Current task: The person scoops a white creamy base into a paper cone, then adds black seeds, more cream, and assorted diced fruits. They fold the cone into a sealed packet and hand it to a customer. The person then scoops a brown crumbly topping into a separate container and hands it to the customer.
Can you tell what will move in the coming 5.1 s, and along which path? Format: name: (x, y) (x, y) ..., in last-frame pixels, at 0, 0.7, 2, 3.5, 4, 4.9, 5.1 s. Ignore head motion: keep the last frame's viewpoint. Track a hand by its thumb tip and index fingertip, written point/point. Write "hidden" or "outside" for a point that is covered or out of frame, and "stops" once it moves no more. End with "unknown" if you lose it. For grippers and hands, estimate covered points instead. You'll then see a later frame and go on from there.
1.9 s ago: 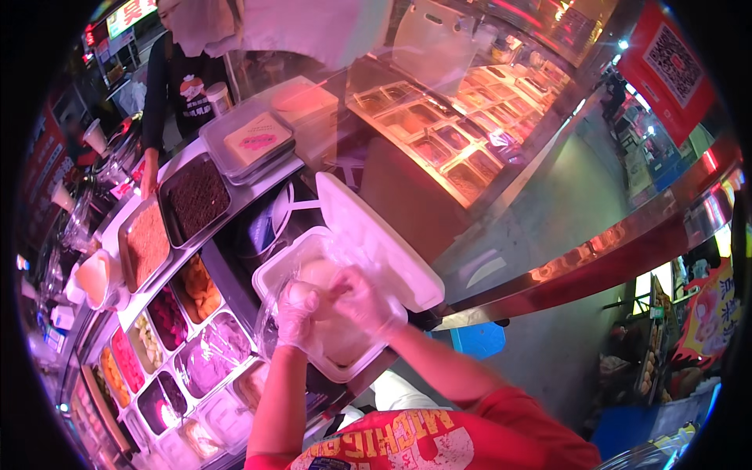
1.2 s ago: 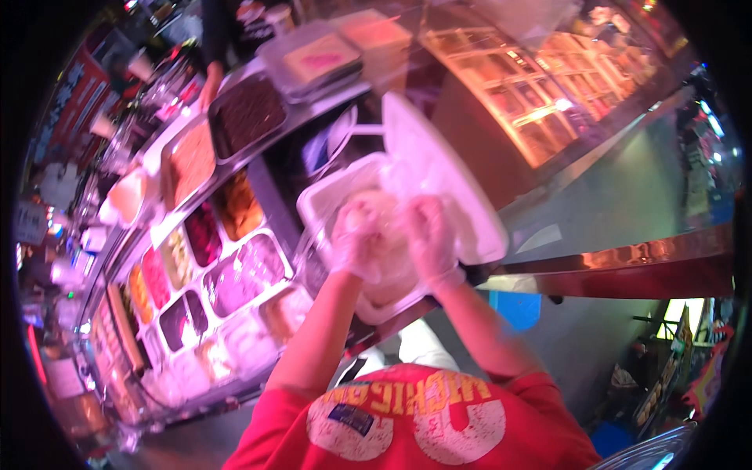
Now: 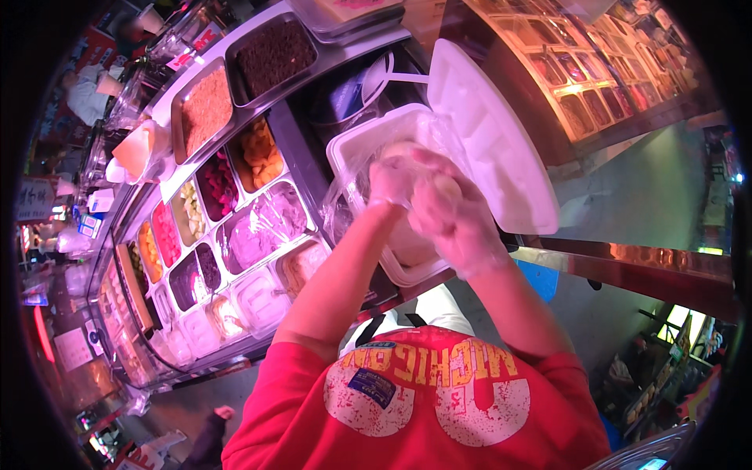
white dough wrapper: (444, 189) (516, 269) (245, 344) (264, 333) (264, 328) (265, 319) (251, 324)
white foam box lid: (493, 135) (493, 138) (405, 182) stops
clear plastic liner film: (430, 135) (424, 151) hidden hidden hidden hidden hidden
metal spatula with purple paste: hidden hidden (246, 262) (246, 262) (246, 262) (319, 197) (325, 195)
left hand: (418, 164)/(418, 160) (429, 194)/(436, 172) (230, 358)/(232, 332) (268, 348)/(260, 326) (296, 358)/(288, 349) (243, 316)/(253, 304) (230, 315)/(245, 306)
right hand: (434, 201)/(418, 154) (523, 272)/(550, 212) (238, 359)/(216, 323) (236, 288)/(255, 319) (282, 364)/(257, 359) (330, 218)/(336, 211) (336, 214)/(342, 204)

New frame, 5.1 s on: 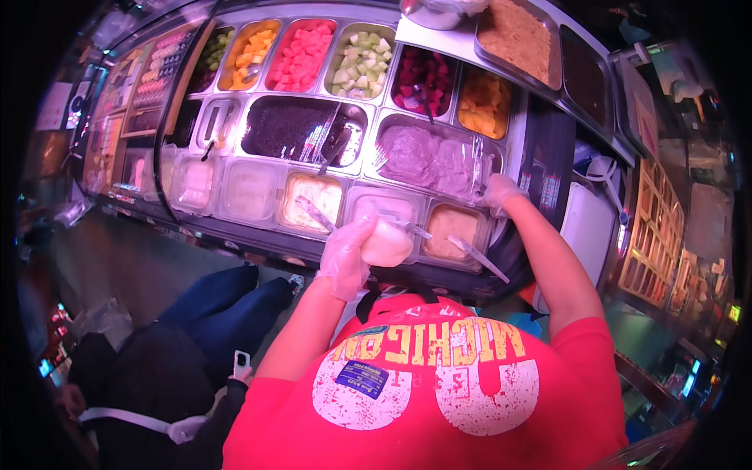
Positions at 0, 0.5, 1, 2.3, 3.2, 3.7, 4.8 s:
white dough wrapper: (385, 243) (385, 243) (416, 230) (481, 174) (469, 172) (459, 188) (417, 214)
metal spatula with purple paste: (479, 174) (483, 181) (478, 180) (502, 193) (481, 202) (489, 206) (470, 239)
left hand: (367, 217)/(385, 218) (358, 200)/(389, 215) (408, 241)/(416, 216) (465, 197)/(490, 159) (458, 205)/(472, 161) (443, 236)/(454, 231) (409, 221)/(413, 189)
right hand: (485, 199)/(491, 195) (492, 202)/(490, 204) (479, 192)/(474, 189) (515, 225)/(516, 197) (499, 241)/(494, 211) (508, 234)/(499, 222) (490, 258)/(474, 259)

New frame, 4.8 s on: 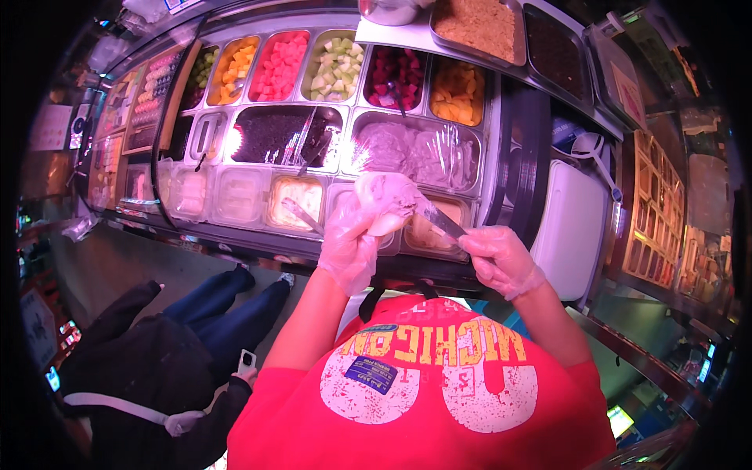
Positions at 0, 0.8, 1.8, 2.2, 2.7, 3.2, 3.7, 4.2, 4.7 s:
white dough wrapper: (387, 200) (346, 207) (285, 239) (293, 240) (294, 210) (302, 158) (290, 178) (257, 193) (268, 217)
metal spatula with purple paste: (444, 222) (461, 163) hidden hidden hidden (456, 157) stops
metal spatula with black rice: (315, 146) (315, 146) (327, 145) (322, 137) (327, 124) (314, 157) (290, 188) (246, 205) (320, 145)
left hand: (378, 207)/(382, 177) (329, 215)/(346, 189) (264, 235)/(292, 225) (267, 234)/(298, 224) (250, 205)/(296, 189) (321, 157)/(312, 142) (285, 169)/(297, 162) (270, 193)/(257, 180) (248, 211)/(260, 199)
right hand: (467, 240)/(453, 243) (476, 178)/(480, 179) (350, 137)/(353, 135) (350, 136)/(354, 137) (359, 120)/(361, 119) (359, 180)/(355, 180) (342, 214)/(345, 213) (301, 237)/(307, 243) (345, 157)/(350, 158)

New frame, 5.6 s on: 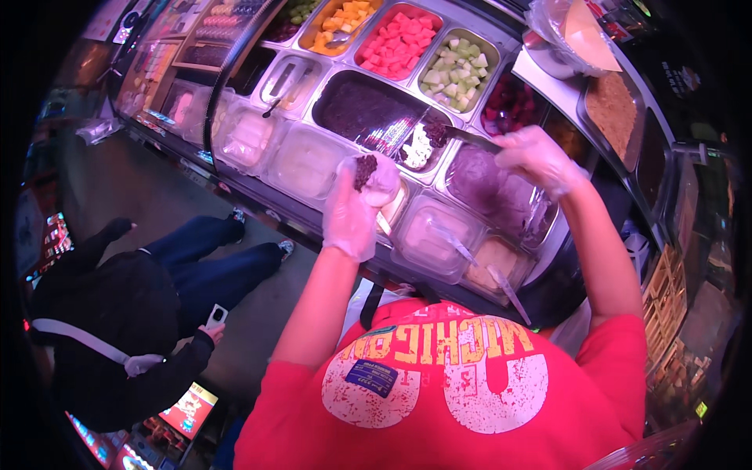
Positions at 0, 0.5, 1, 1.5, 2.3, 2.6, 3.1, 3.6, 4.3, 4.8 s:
white dough wrapper: (374, 179) (425, 165) (388, 187) (381, 232) (288, 213) (253, 217) (270, 215) (294, 231) (322, 211) (310, 191)
metal spatula with black rice: (470, 139) (480, 217) (489, 240) (455, 296) (427, 192) (428, 155) (417, 154) stops
metal spatula with white cream: (384, 223) (384, 223) (384, 223) (384, 223) (384, 223) (384, 223) (382, 194) (376, 202) (351, 210) (328, 227)
left hand: (344, 167)/(365, 154) (465, 190)/(435, 147) (397, 189)/(382, 160) (391, 231)/(381, 205) (290, 203)/(290, 189) (258, 211)/(259, 195) (243, 201)/(266, 190) (259, 210)/(291, 204) (285, 186)/(327, 181) (240, 160)/(306, 139)
right hand: (496, 162)/(488, 158) (484, 253)/(469, 237) (499, 286)/(483, 262) (465, 321)/(449, 293) (449, 222)/(445, 222) (447, 168)/(455, 171) (398, 212)/(403, 214) (392, 220)/(394, 219) (368, 237)/(364, 226) (370, 274)/(357, 230)

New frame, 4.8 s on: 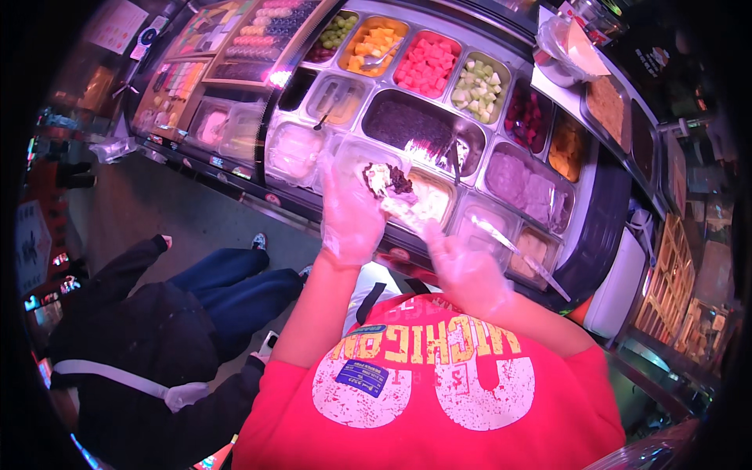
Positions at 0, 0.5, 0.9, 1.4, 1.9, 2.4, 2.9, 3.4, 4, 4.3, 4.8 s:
white dough wrapper: (388, 187) (388, 199) (373, 199) (359, 204) (374, 216) (388, 209) (388, 214) (372, 204) (378, 204) (385, 197) (385, 192)
metal spatula with white cream: (409, 216) (425, 190) (428, 200) (446, 208) (443, 221) (425, 207) (445, 209) (418, 220) (423, 194) (424, 193) (448, 187)
left hand: (321, 157)/(379, 142) (344, 171)/(386, 167) (323, 173)/(370, 166) (303, 189)/(352, 178) (321, 199)/(364, 188) (330, 188)/(383, 177) (330, 196)/(384, 179) (311, 195)/(368, 169) (306, 195)/(371, 173) (325, 186)/(379, 167) (337, 180)/(385, 167)
right hand: (442, 259)/(433, 219) (453, 203)/(452, 215) (458, 215)/(449, 227) (462, 214)/(465, 211) (457, 236)/(467, 237) (452, 236)/(444, 216) (484, 246)/(474, 225) (458, 250)/(442, 226) (464, 226)/(444, 203) (451, 229)/(442, 206) (487, 224)/(475, 196)

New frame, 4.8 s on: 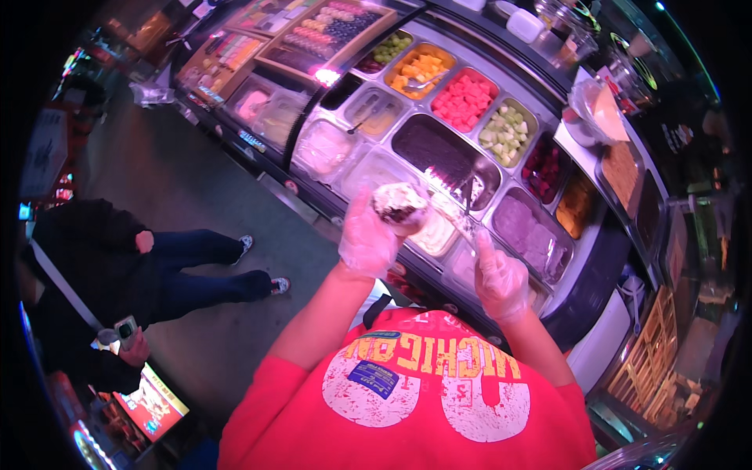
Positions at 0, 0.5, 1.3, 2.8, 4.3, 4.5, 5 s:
white dough wrapper: (399, 206) (354, 219) (253, 200) (277, 198) (270, 200) (270, 194) (272, 187)
metal spatula with white cream: (456, 215) (448, 250) hidden (428, 216) (303, 122) (296, 130) (307, 139)
clear plastic container lid: (280, 119) (280, 119) (294, 126) (337, 164) stops
left hand: (360, 184)/(405, 184) (300, 195)/(353, 190) (213, 204)/(250, 184) (229, 196)/(272, 179) (229, 202)/(268, 185) (231, 199)/(269, 181) (234, 193)/(273, 174)
right hand: (483, 256)/(477, 228) (465, 259)/(465, 265) (323, 112)/(334, 106) (436, 204)/(446, 213) (307, 125)/(307, 123) (309, 128)/(309, 129) (321, 133)/(324, 136)

